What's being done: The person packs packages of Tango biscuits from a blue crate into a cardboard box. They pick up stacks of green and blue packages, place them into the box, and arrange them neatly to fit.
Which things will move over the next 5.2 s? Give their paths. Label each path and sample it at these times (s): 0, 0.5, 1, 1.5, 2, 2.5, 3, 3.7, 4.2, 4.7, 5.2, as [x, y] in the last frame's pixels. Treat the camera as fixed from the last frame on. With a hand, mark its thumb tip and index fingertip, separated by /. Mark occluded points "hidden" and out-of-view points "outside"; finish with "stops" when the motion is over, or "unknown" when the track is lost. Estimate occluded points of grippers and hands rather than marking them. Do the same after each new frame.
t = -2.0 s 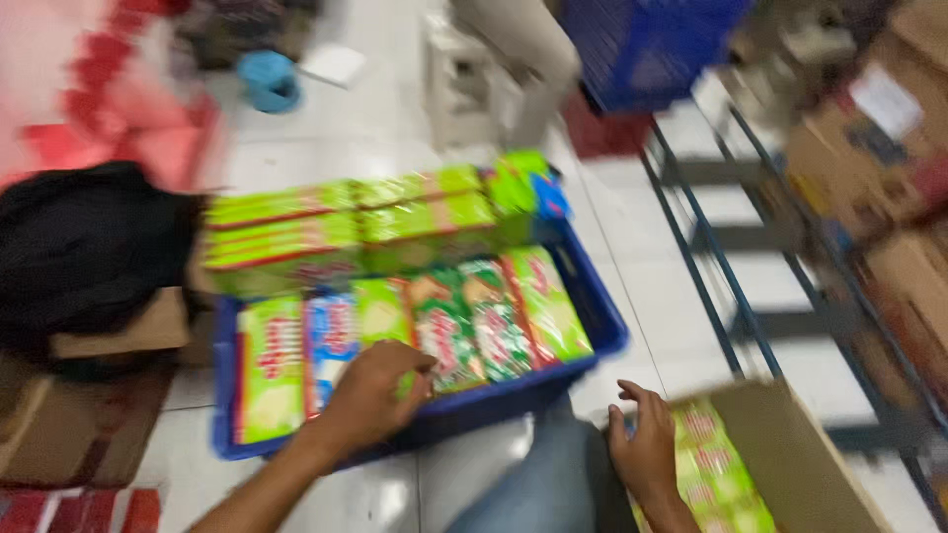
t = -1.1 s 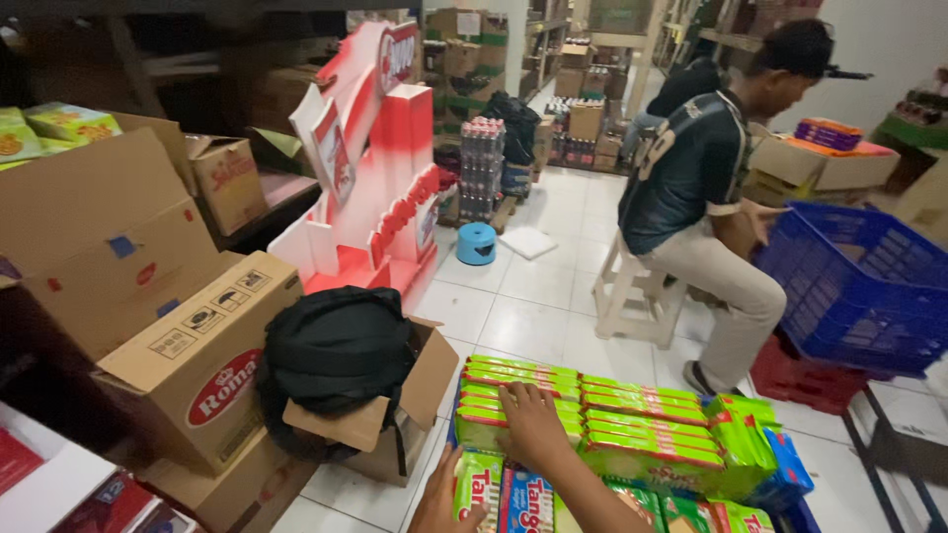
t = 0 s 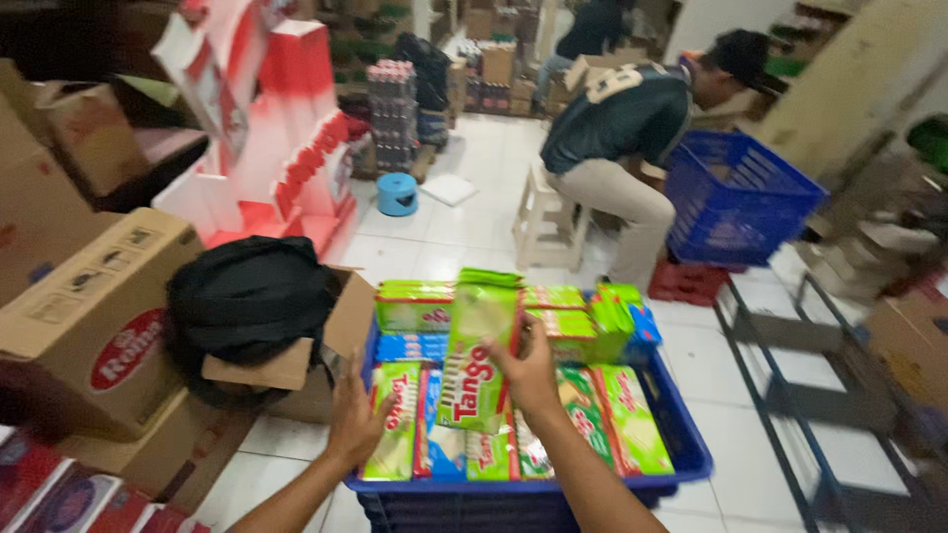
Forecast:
stack of light green Tango packs: [481, 352] outside outside outside outside outside outside outside stops
left hand: [395, 396]/[356, 351] outside/[708, 511] outside outside outside outside outside outside outside stops
right hand: [487, 341]/[509, 318] [766, 532]/outside outside outside outside outside outside outside outside outside outside

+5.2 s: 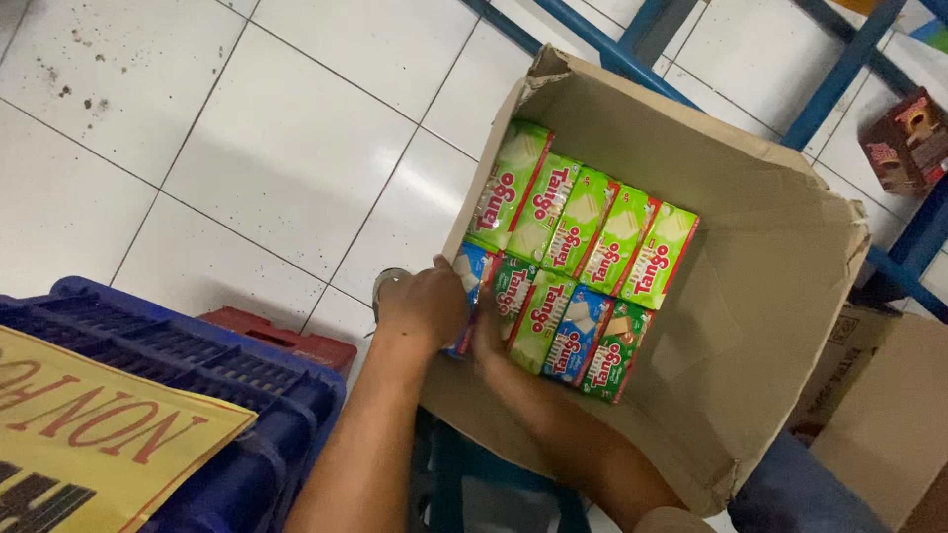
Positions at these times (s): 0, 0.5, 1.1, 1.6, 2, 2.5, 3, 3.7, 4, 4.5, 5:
stack of light green Tango packs: hidden hidden hidden hidden hidden hidden hidden hidden hidden [681, 441] [509, 313]
left hand: [440, 300]/[434, 259] [398, 297]/[378, 234] outside/[377, 511] outside outside outside unknown
right hand: [486, 270]/[480, 271] [420, 275]/[413, 294] [465, 384]/[475, 339] outside outside outside outside unknown

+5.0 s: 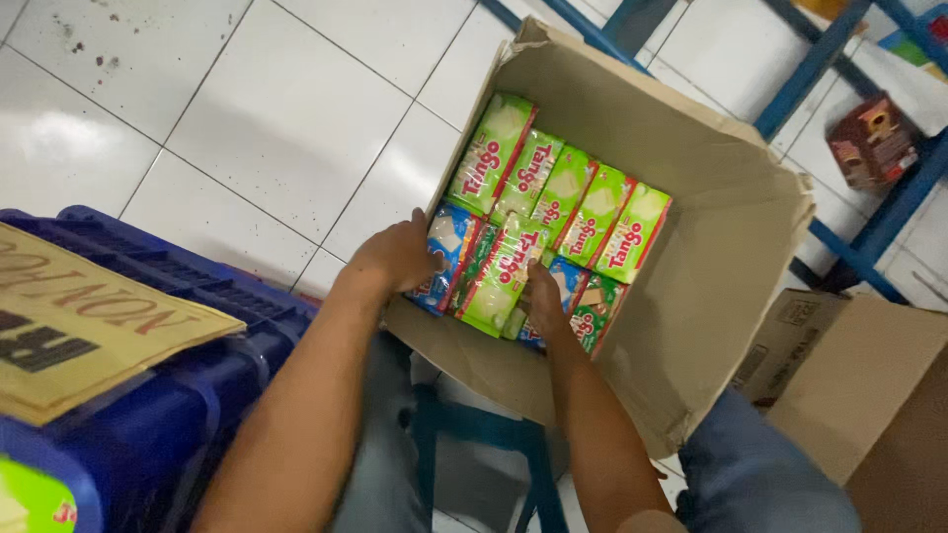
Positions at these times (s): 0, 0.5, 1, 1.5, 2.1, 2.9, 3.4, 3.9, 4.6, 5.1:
stack of light green Tango packs: [502, 272] [485, 281] [480, 281] [484, 283] stops
left hand: [442, 260]/[417, 219] [445, 257]/[414, 212] [434, 249]/[416, 213] [426, 255]/[419, 217] [439, 260]/[416, 220] outside outside outside outside outside
right hand: [537, 263]/[530, 267] [506, 269]/[515, 266] [469, 289]/[498, 264] [454, 294]/[504, 291] [474, 302]/[499, 291] [523, 284]/[516, 286] outside outside outside outside

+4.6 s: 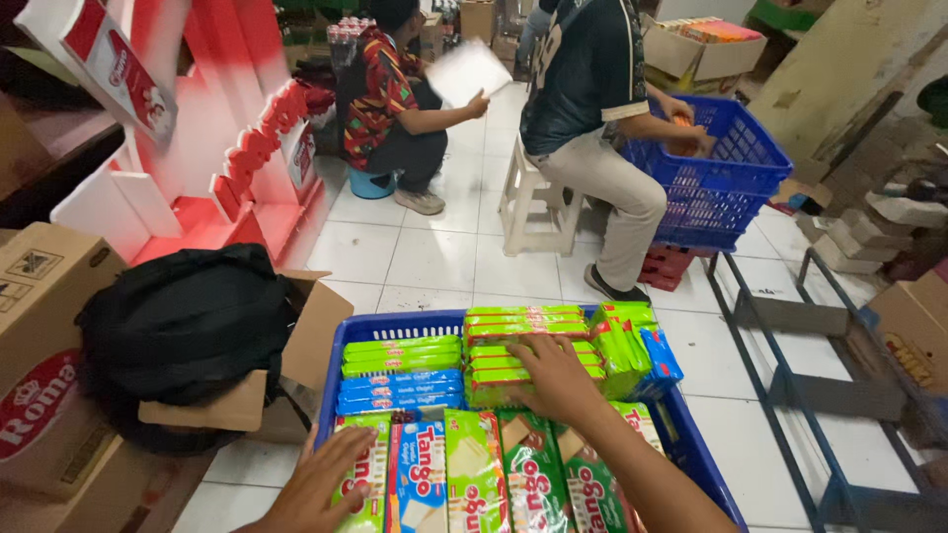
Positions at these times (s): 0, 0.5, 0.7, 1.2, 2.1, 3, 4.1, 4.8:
stack of light green Tango packs: [533, 373] [524, 390] [509, 437] outside outside outside outside outside
left hand: [372, 483]/[379, 432] [369, 485]/[370, 425] [369, 483]/[366, 423] outside outside outside outside outside
right hand: [509, 396]/[507, 348] [501, 414]/[498, 357] [505, 470]/[518, 405] outside outside outside outside outside

